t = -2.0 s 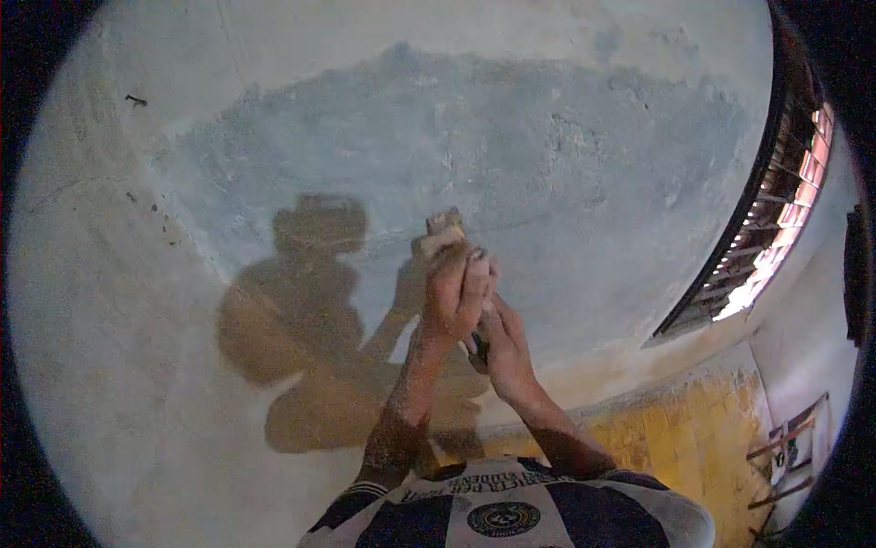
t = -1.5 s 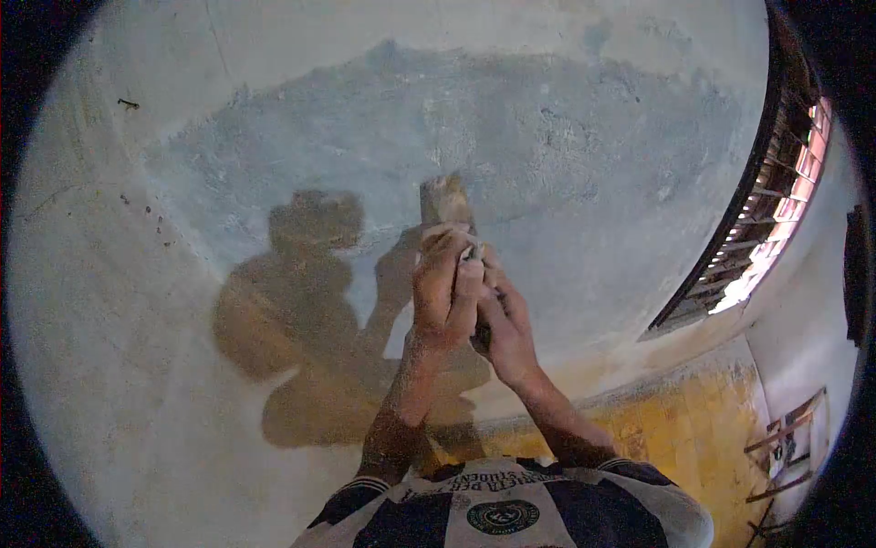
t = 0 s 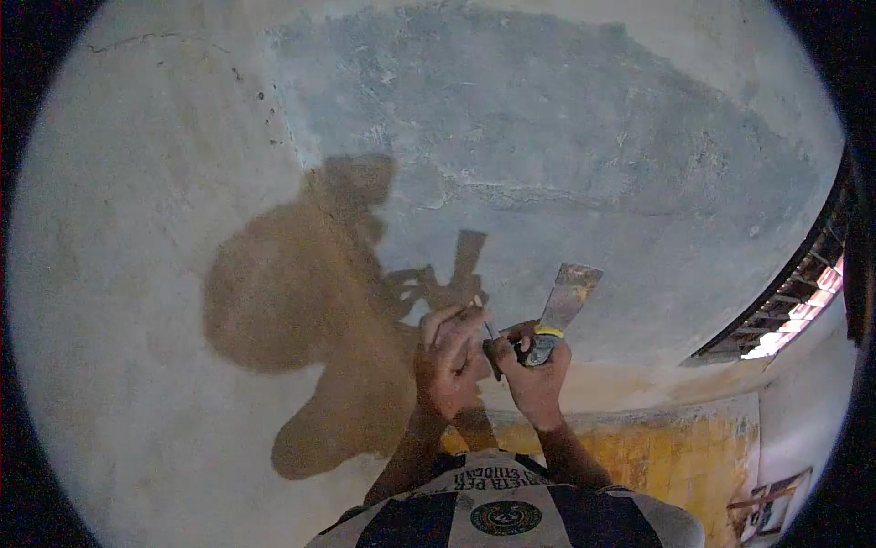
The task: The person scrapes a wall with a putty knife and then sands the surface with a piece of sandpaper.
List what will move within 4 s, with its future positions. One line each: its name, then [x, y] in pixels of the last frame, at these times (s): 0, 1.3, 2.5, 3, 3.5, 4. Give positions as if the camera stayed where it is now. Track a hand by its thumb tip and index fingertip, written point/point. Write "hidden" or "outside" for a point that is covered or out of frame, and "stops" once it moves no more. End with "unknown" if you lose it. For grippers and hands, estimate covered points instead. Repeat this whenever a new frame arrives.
putty knife with yellow and blue handle: [554, 319] [493, 344] [497, 258] [553, 341] [614, 337] [676, 333]
piece of sandpaper: [479, 315] [450, 301] [347, 163] [350, 134] [496, 127] [611, 134]
left hand: [471, 335]/[477, 308] [463, 339]/[456, 318] [376, 205]/[352, 173] [430, 165]/[381, 137] [525, 174]/[481, 135] [632, 184]/[622, 138]
right hand: [499, 346]/[510, 340] [457, 338]/[467, 326] [444, 281]/[456, 287] [521, 361]/[527, 364] [590, 360]/[593, 360] [656, 360]/[664, 356]

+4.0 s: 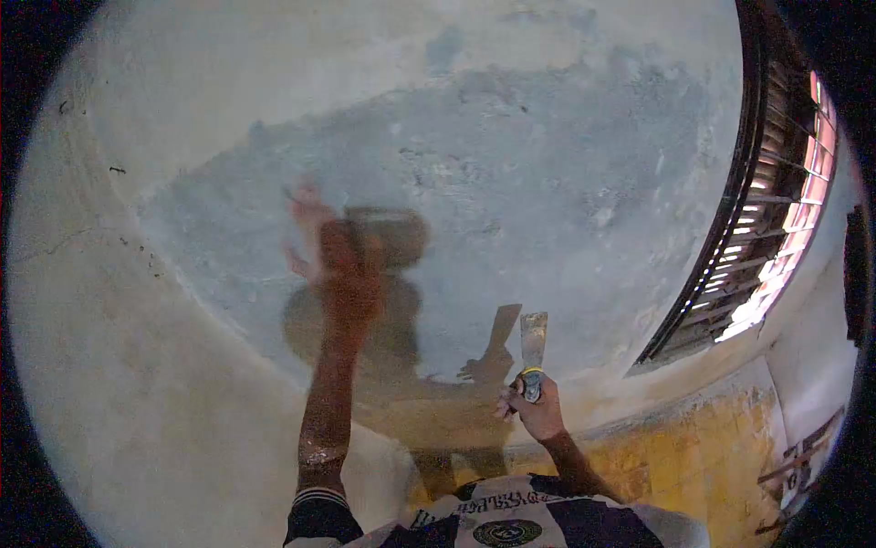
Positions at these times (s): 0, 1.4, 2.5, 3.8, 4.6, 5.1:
putty knife with yellow and blue handle: [532, 363] [617, 382] [588, 392] [707, 341] [704, 338] [669, 347]
piece of sandpaper: [309, 210] [428, 202] [404, 165] [655, 99] [576, 113] [394, 197]
left hand: [364, 238]/[323, 206] [469, 243]/[446, 203] [469, 205]/[413, 157] [680, 155]/[670, 100] [621, 139]/[582, 99] [483, 213]/[436, 206]
right hand: [506, 397]/[518, 391] [597, 395]/[598, 404] [565, 408]/[567, 409] [696, 358]/[697, 363] [694, 358]/[695, 362] [660, 369]/[660, 371]

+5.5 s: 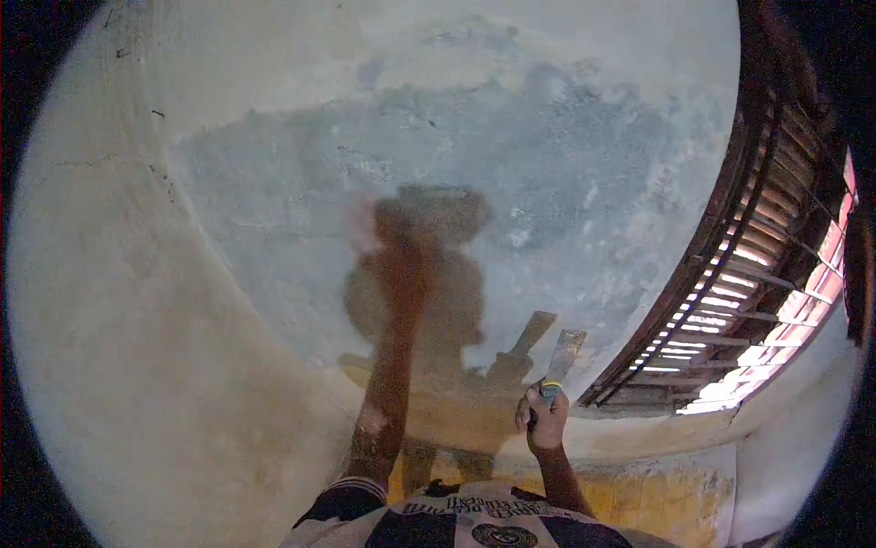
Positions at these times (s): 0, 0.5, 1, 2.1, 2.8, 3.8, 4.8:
putty knife with yellow and blue handle: [554, 377] [516, 360] [442, 368] [475, 382] [463, 372] [335, 347] [307, 355]
piece of sandpaper: [383, 219] [314, 229] [262, 223] [325, 220] [337, 236] [217, 230] [237, 265]
left hand: [449, 244]/[414, 218] [368, 255]/[339, 225] [298, 231]/[270, 213] [371, 247]/[331, 209] [375, 267]/[356, 229] [245, 236]/[222, 223] [258, 276]/[242, 262]
right hand: [531, 393]/[533, 390] [487, 365]/[492, 357] [416, 372]/[420, 378] [446, 387]/[450, 391] [437, 378]/[438, 387] [314, 351]/[319, 357] [289, 356]/[294, 363]

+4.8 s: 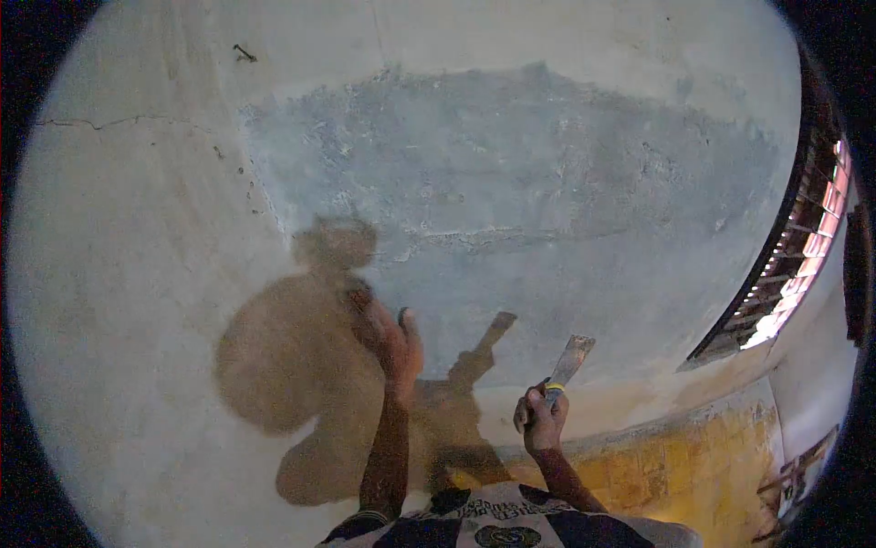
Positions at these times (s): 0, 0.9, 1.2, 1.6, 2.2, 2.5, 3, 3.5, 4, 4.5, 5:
putty knife with yellow and blue handle: [558, 381] [568, 391] [593, 379] [650, 362] [705, 356] [723, 358] [725, 361] [706, 379] [727, 363] [745, 343] [753, 333]
piece of sandpaper: [363, 301] [411, 343] [392, 284] [446, 279] [542, 261] [587, 238] [591, 230] [555, 232] [541, 204] [696, 211] [760, 236]
left hand: [404, 310]/[367, 296] [447, 341]/[412, 331] [446, 298]/[412, 293] [503, 296]/[463, 282] [585, 265]/[555, 250] [618, 264]/[594, 240] [619, 248]/[595, 216] [595, 252]/[569, 223] [594, 228]/[564, 206] [710, 229]/[703, 204] [764, 258]/[761, 227]
right hand: [530, 392]/[535, 398] [542, 403]/[545, 407] [570, 391]/[570, 398] [629, 375]/[633, 380] [690, 367]/[690, 372] [711, 366]/[710, 372] [712, 371]/[710, 374] [691, 392]/[692, 396] [715, 374]/[713, 380] [737, 352]/[735, 358] [746, 343]/[746, 347]

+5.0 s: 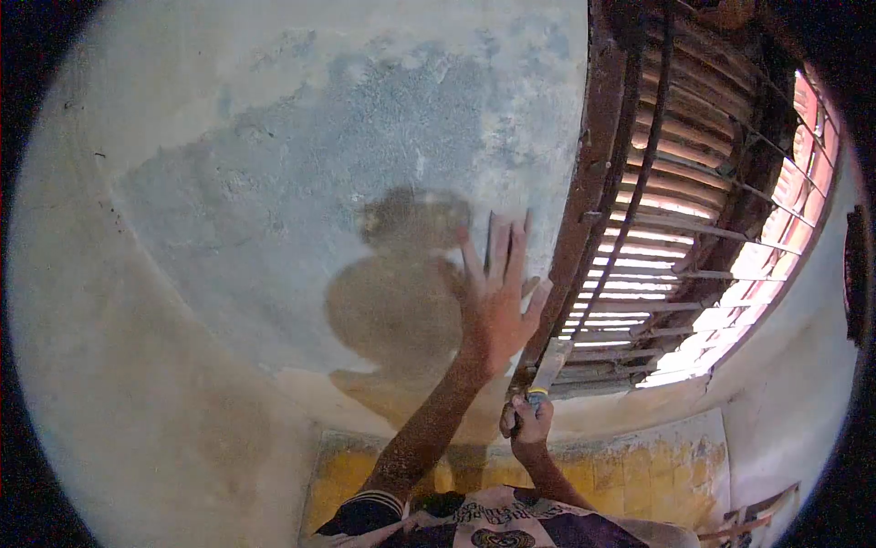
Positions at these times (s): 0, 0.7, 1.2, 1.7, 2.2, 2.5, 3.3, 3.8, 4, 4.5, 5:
putty knife with yellow and blue handle: [541, 386] [552, 375] [561, 375] [554, 377] [532, 380] [503, 381] [403, 377] [363, 387] [347, 388] [342, 397] [365, 380]
piece of sandpaper: [508, 236] [422, 148] [557, 184] [498, 222] [351, 212] [391, 236] [237, 234] [232, 243] [225, 250] [229, 257] [233, 244]
left hand: [533, 274]/[501, 220] [488, 221]/[458, 176] [570, 244]/[553, 174] [522, 272]/[511, 204] [409, 241]/[368, 204] [415, 262]/[377, 219] [283, 244]/[239, 222] [274, 270]/[237, 236] [251, 268]/[217, 237] [267, 283]/[231, 253] [267, 269]/[232, 234]
right hand: [517, 398]/[519, 403] [527, 389]/[527, 394] [537, 388]/[539, 390] [532, 391]/[535, 394] [508, 393]/[511, 396] [481, 392]/[485, 394] [382, 388]/[385, 395] [343, 395]/[346, 399] [328, 393]/[331, 396] [322, 403]/[326, 406] [344, 390]/[348, 392]

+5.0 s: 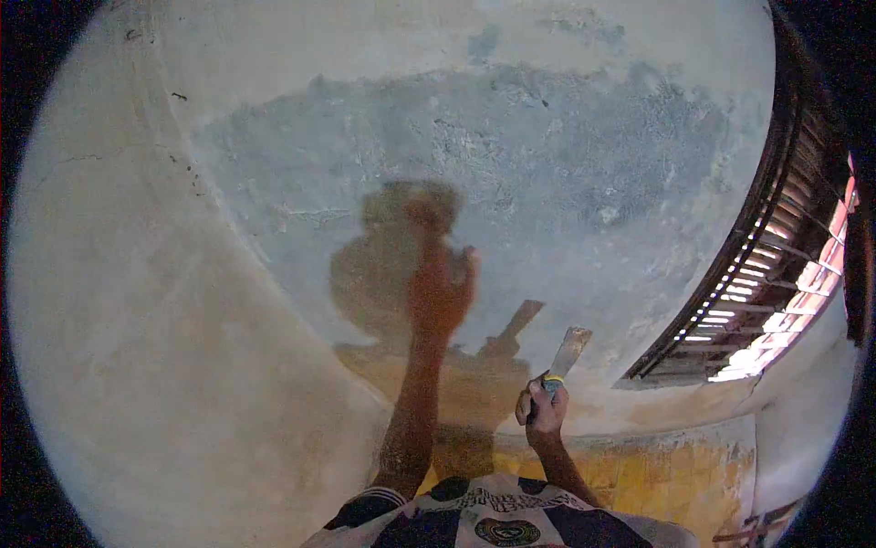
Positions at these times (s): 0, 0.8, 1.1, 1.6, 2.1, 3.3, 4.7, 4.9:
putty knife with yellow and blue handle: [557, 373] [517, 358] [473, 353] [421, 348] [412, 355] [375, 360] stops
piece of sandpaper: [428, 219] [375, 214] [321, 201] [321, 211] [254, 211] [284, 228] [250, 209] [261, 222]
left hand: [474, 253]/[432, 206] [418, 247]/[387, 215] [355, 219]/[313, 192] [326, 241]/[315, 209] [264, 215]/[254, 206] [305, 252]/[281, 224] [281, 222]/[254, 202] [284, 226]/[249, 213]
right hand: [533, 385]/[534, 386] [492, 369]/[495, 372] [448, 365]/[451, 369] [399, 359]/[404, 364] [390, 360]/[395, 366] [354, 366]/[359, 372] [357, 371]/[361, 380] [355, 370]/[360, 380]

